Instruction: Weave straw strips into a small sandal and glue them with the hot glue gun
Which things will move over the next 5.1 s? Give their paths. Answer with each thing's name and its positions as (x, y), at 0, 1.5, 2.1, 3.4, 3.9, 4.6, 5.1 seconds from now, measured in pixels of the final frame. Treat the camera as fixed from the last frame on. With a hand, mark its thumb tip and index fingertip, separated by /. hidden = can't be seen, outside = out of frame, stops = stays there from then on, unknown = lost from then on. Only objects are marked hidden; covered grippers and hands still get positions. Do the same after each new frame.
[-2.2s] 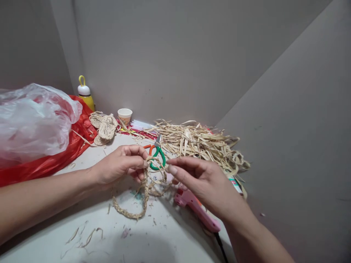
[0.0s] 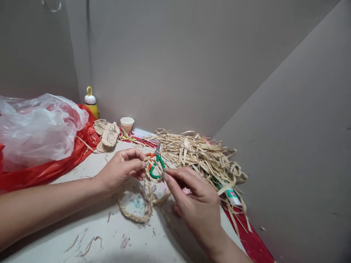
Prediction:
braided straw cord: (150, 199) (143, 196) (134, 191) (143, 192) (146, 197) (156, 203) (160, 230)
left hand: (148, 166)/(146, 163) (150, 161)/(145, 164) (145, 180)/(143, 179) (131, 142)/(127, 149) (134, 146)/(132, 150) (145, 158)/(132, 167) (176, 175)/(175, 149)
right hand: (168, 176)/(163, 176) (169, 177)/(174, 182) (212, 160)/(218, 165) unknown

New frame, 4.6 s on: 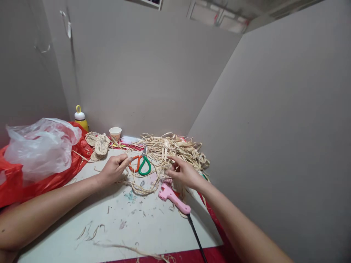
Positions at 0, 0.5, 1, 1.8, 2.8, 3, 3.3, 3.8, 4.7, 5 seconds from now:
braided straw cord: (144, 191) (141, 197) (134, 182) (150, 186) (154, 191) (152, 192) (154, 189) (155, 191) (164, 199) (159, 207)
left hand: (132, 160)/(123, 168) (148, 165)/(149, 150) (155, 146)/(156, 146) (163, 162)/(160, 165) (140, 133)/(132, 143) (156, 150)/(150, 149) (168, 167)/(158, 166) (166, 163)/(161, 166) (173, 176)/(168, 184) (176, 184)/(165, 189)
right hand: (167, 170)/(166, 164) (159, 151)/(161, 160) (196, 132)/(189, 131) (163, 159)/(165, 161) (179, 156)/(178, 155) (177, 157)/(177, 156) (176, 157)/(177, 157) (184, 163)/(170, 155) (176, 166)/(174, 171) (174, 166)/(172, 175)

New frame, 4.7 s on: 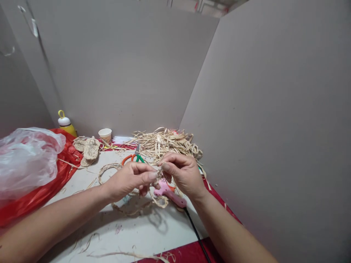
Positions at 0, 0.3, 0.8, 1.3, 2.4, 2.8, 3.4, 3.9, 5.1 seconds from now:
braided straw cord: (151, 200) (147, 210) (143, 211) (145, 195) (145, 202) (141, 194) (148, 177) (142, 192) (154, 173)
left hand: (159, 175)/(157, 183) (163, 183)/(154, 189) (157, 174)/(150, 179) (157, 170)/(155, 182) (156, 168)/(154, 178) (153, 171)/(152, 171) (149, 171)/(155, 173) (155, 173)/(153, 168) (155, 169)/(157, 183)
right hand: (162, 164)/(161, 169) (160, 164)/(160, 173) (178, 145)/(173, 153) (156, 169)/(153, 166) (159, 169)/(160, 168) (160, 167)/(161, 167) (155, 172)/(153, 169) (153, 172)/(157, 181) (152, 165)/(155, 170)

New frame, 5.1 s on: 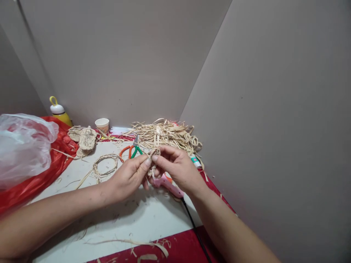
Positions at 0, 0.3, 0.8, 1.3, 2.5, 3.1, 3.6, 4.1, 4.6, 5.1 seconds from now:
left hand: (154, 161)/(155, 175) (155, 160)/(151, 177) (151, 162)/(145, 178) (156, 164)/(151, 182) (158, 167)/(156, 179) (158, 168)/(157, 184) (155, 170)/(151, 187) (160, 182)/(155, 187) (161, 179)/(157, 179) (155, 166)/(154, 172)
right hand: (151, 157)/(153, 162) (152, 158)/(147, 161) (159, 155)/(153, 160) (159, 155)/(152, 158) (164, 161)/(161, 167) (161, 160)/(158, 158) (168, 171)/(156, 166) (170, 173)/(164, 173) (166, 171)/(166, 175) (163, 168)/(163, 170)

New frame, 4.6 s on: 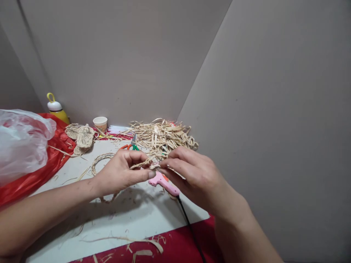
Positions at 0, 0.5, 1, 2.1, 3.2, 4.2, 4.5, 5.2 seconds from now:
braided straw cord: (147, 163) (149, 160) (150, 164) (148, 160) (148, 158) (136, 178) (124, 172) (138, 180)
left hand: (158, 175)/(154, 175) (152, 163)/(151, 169) (156, 166)/(155, 170) (156, 163)/(161, 161) (153, 163)/(147, 158) (148, 152)/(146, 148) (147, 154)/(142, 151) (153, 168)/(151, 166)
right hand: (163, 168)/(163, 172) (160, 165)/(160, 168) (164, 164)/(158, 166) (163, 170)/(160, 171) (159, 156)/(159, 163) (165, 155)/(170, 166) (168, 152)/(175, 162) (158, 156)/(162, 164)

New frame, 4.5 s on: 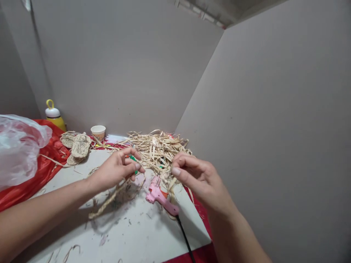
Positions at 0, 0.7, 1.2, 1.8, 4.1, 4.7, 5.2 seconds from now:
braided straw cord: (122, 188) (136, 198) (139, 196) (126, 206) (138, 199) (149, 198) (146, 196)
pink hot glue gun: (161, 199) (161, 199) (161, 199) (157, 193) (178, 191) (172, 187) (177, 183)
left hand: (147, 168)/(142, 165) (153, 185)/(151, 182) (153, 175)/(148, 176) (135, 182)/(129, 181) (147, 187)/(136, 190) (151, 206)/(147, 204) (148, 207)/(140, 202)
right hand: (170, 168)/(176, 180) (158, 171)/(162, 181) (157, 166)/(157, 171) (164, 201)/(160, 196) (156, 193)/(157, 176) (151, 191)/(154, 195) (157, 186)/(158, 186)

